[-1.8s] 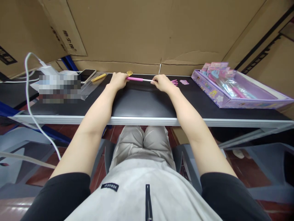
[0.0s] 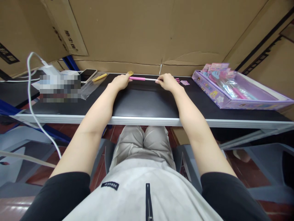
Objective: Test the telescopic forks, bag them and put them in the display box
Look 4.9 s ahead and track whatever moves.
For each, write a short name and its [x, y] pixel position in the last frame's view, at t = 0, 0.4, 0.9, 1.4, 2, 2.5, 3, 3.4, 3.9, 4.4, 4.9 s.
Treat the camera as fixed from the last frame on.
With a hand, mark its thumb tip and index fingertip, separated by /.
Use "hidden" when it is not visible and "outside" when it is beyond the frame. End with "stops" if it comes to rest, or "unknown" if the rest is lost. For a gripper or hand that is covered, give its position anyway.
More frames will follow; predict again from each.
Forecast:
pink telescopic fork: [149, 79] [150, 79] [151, 79] [152, 78] [155, 79] [156, 81] [150, 77] stops
left hand: [130, 80]/[128, 78] [130, 80]/[129, 79] [132, 81]/[129, 80] [132, 80]/[129, 79] [136, 82]/[133, 80] [137, 81]/[135, 80] [130, 77]/[131, 78] [130, 78]/[130, 79] [132, 80]/[131, 80] stops
right hand: [153, 82]/[155, 82] [155, 81]/[156, 82] [156, 80]/[156, 81] [158, 79]/[157, 82] [153, 80]/[153, 82] [151, 82]/[153, 83] [155, 79]/[154, 80] [154, 79]/[153, 79] [154, 79]/[154, 83] [156, 77]/[155, 82] [156, 77]/[156, 83]

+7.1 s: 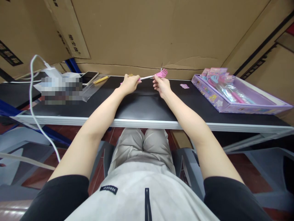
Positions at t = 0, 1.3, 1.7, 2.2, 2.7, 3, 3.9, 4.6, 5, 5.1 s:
pink telescopic fork: [145, 78] [150, 73] [153, 73] [155, 74] [156, 75] [154, 78] [146, 78] [146, 71] [152, 73] [154, 74]
left hand: [139, 81]/[140, 82] [131, 76]/[132, 79] [127, 77]/[128, 80] [124, 77]/[124, 81] [124, 79]/[125, 81] [124, 81]/[125, 83] [141, 79]/[142, 81] [122, 73]/[123, 76] [122, 74]/[123, 78] [125, 75]/[126, 77]
right hand: [151, 73]/[153, 78] [174, 61]/[173, 71] [182, 65]/[182, 72] [188, 69]/[190, 74] [191, 66]/[190, 75] [187, 66]/[188, 77] [161, 68]/[159, 76] [179, 64]/[175, 71] [190, 71]/[188, 74] [190, 72]/[190, 75]

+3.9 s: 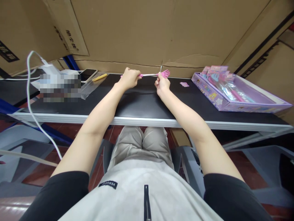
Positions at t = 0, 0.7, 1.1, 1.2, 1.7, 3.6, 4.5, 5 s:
pink telescopic fork: [146, 76] [146, 69] [151, 71] [153, 72] [148, 70] [152, 73] [150, 77] [155, 83]
left hand: [140, 77]/[141, 79] [122, 70]/[123, 74] [121, 72]/[122, 75] [124, 72]/[125, 75] [129, 74]/[130, 75] [127, 76]/[128, 77] [145, 82]/[143, 85] [159, 88]/[148, 93]
right hand: [161, 66]/[159, 74] [179, 62]/[175, 68] [190, 69]/[188, 72] [191, 70]/[190, 73] [171, 60]/[171, 70] [180, 66]/[181, 71] [160, 66]/[162, 73] [158, 69]/[161, 74]

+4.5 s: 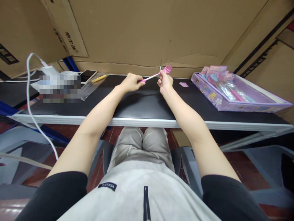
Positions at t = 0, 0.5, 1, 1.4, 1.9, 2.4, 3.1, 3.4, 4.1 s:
pink telescopic fork: [149, 78] [154, 84] [146, 84] [146, 86] [149, 86] [154, 84] [156, 84] stops
left hand: [144, 83]/[142, 86] [158, 89]/[147, 94] [148, 87]/[144, 89] [143, 90]/[144, 92] [145, 91]/[146, 93] [144, 90]/[146, 93] [139, 87]/[141, 88] [126, 78]/[122, 74] [111, 79]/[104, 76]
right hand: [159, 67]/[161, 74] [157, 70]/[160, 74] [147, 84]/[143, 85] [145, 87]/[143, 91] [147, 89]/[145, 92] [153, 89]/[151, 86] [150, 89]/[152, 85] stops

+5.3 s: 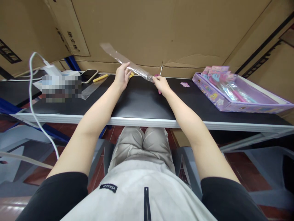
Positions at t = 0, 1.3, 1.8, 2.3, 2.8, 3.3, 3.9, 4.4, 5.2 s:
clear plastic sleeve bag: [127, 63] [130, 79] [130, 82] [130, 85] [128, 85] [127, 85] [126, 84] [125, 85] [124, 86]
left hand: [129, 56]/[130, 59] [113, 70]/[115, 77] [118, 71]/[116, 78] unknown
right hand: [152, 77]/[149, 79] [159, 82]/[155, 78] [159, 82]/[156, 79] [158, 83]/[154, 80] [154, 82]/[152, 80] [151, 84]/[150, 80] [147, 88]/[147, 80] [146, 84]/[146, 80] [156, 87]/[153, 87]

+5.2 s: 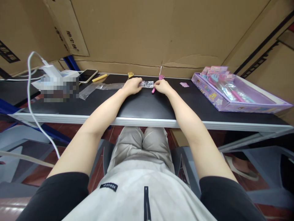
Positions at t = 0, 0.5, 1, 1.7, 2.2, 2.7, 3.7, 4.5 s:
pink telescopic fork: [157, 84] [161, 84] [163, 83] [166, 83] [165, 83] [165, 77] [160, 83] [149, 85]
right hand: [155, 87]/[153, 87] [164, 88]/[165, 85] unknown

